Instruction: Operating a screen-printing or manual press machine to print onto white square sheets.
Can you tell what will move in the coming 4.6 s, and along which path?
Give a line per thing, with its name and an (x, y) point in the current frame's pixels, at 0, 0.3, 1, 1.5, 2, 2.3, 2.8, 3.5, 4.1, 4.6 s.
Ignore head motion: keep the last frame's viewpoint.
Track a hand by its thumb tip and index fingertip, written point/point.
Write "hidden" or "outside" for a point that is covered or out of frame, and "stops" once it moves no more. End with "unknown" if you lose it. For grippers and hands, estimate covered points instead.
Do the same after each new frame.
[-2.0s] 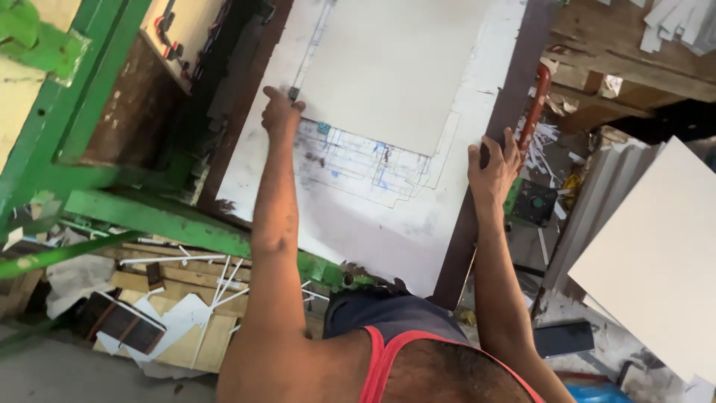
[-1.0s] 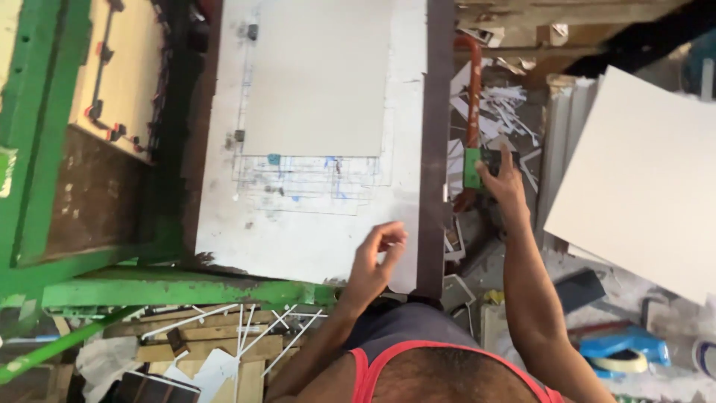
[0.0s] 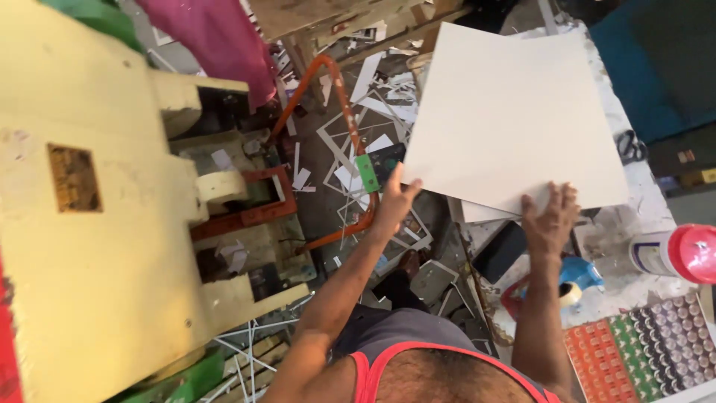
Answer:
white square sheet: (503, 121) (506, 123) (386, 123) (247, 127) (222, 134) (216, 142) (189, 152) stops
white square sheet: (587, 112) (587, 112) (587, 112) (587, 112) (587, 112) (587, 112) (587, 112) (587, 112) (513, 135) (488, 135)
left hand: (421, 183)/(408, 166) (397, 170)/(398, 169) (305, 263)/(301, 238) (178, 248)/(175, 238) (173, 226)/(163, 217) (168, 235)/(164, 228) (182, 255)/(148, 249) (401, 269)/(400, 243) (423, 201)/(416, 186) (413, 191)/(398, 165)
right hand: (529, 196)/(559, 184) (535, 199)/(555, 186) (486, 209)/(495, 197) (319, 186)/(324, 172) (272, 181)/(275, 162) (283, 204)/(279, 187) (386, 189)/(393, 167) (431, 192)/(434, 169) (553, 181)/(585, 175) (525, 198)/(557, 187)

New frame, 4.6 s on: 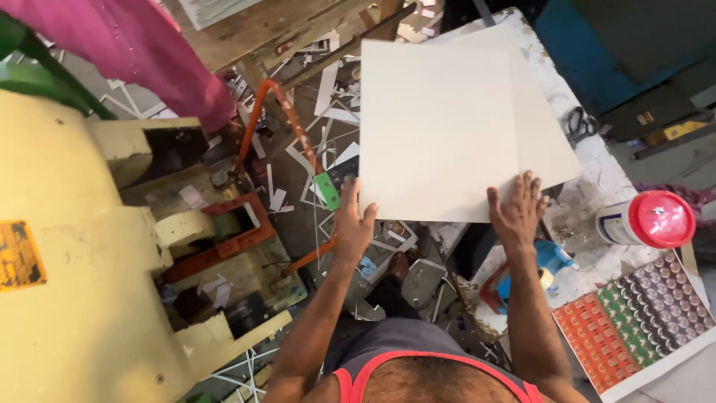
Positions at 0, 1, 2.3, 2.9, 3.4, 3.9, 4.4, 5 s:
white square sheet: (442, 132) (198, 199) (118, 223) (119, 215) (93, 224) (30, 272) stops
left hand: (373, 204)/(354, 180) (195, 330)/(178, 308) (182, 311)/(149, 299) (153, 275)/(143, 266) (142, 279)/(119, 289) (152, 308)/(120, 315) (259, 321)/(260, 311) (348, 304)/(351, 294)
right hand: (491, 191)/(521, 174) (364, 221)/(358, 198) (286, 227)/(287, 199) (270, 220)/(272, 188) (174, 111)/(136, 66) (337, 204)/(340, 171) (321, 198)/(329, 167) (302, 242)/(270, 176)

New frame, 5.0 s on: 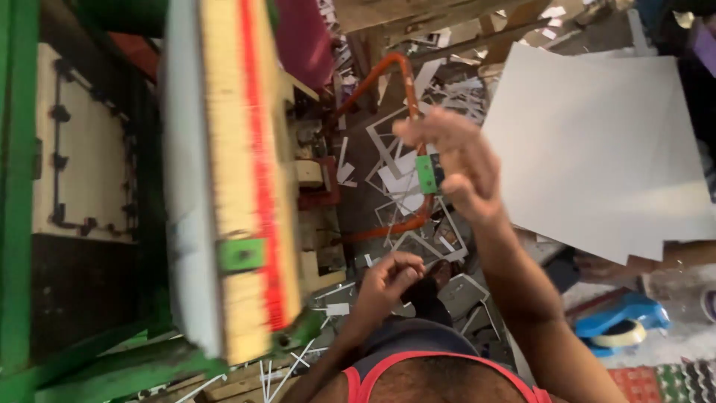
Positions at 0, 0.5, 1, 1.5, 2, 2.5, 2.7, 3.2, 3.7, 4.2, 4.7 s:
white square sheet: (576, 151) (566, 144) (547, 139) (517, 146) (409, 140) (492, 127) (537, 186) (544, 218) (558, 228) (524, 182) (449, 131)
left hand: (414, 273)/(419, 264) (444, 185)/(438, 170) (462, 192)/(450, 171) (452, 221)/(454, 208) (321, 246)/(323, 229) (341, 236)/(344, 214) (384, 245)/(407, 214) (413, 261)/(441, 244) (422, 265)/(447, 249) (374, 240)/(384, 226) (335, 226)/(332, 207)
right hand: (449, 181)/(435, 112) (581, 211)/(624, 201) (556, 219)/(583, 210) (574, 229)/(597, 219) (642, 208)/(643, 198) (702, 252)/(704, 243) (681, 252)/(685, 242) (641, 277)/(647, 269) (600, 285)/(605, 281) (557, 261)/(559, 261) (534, 249)/(534, 251)

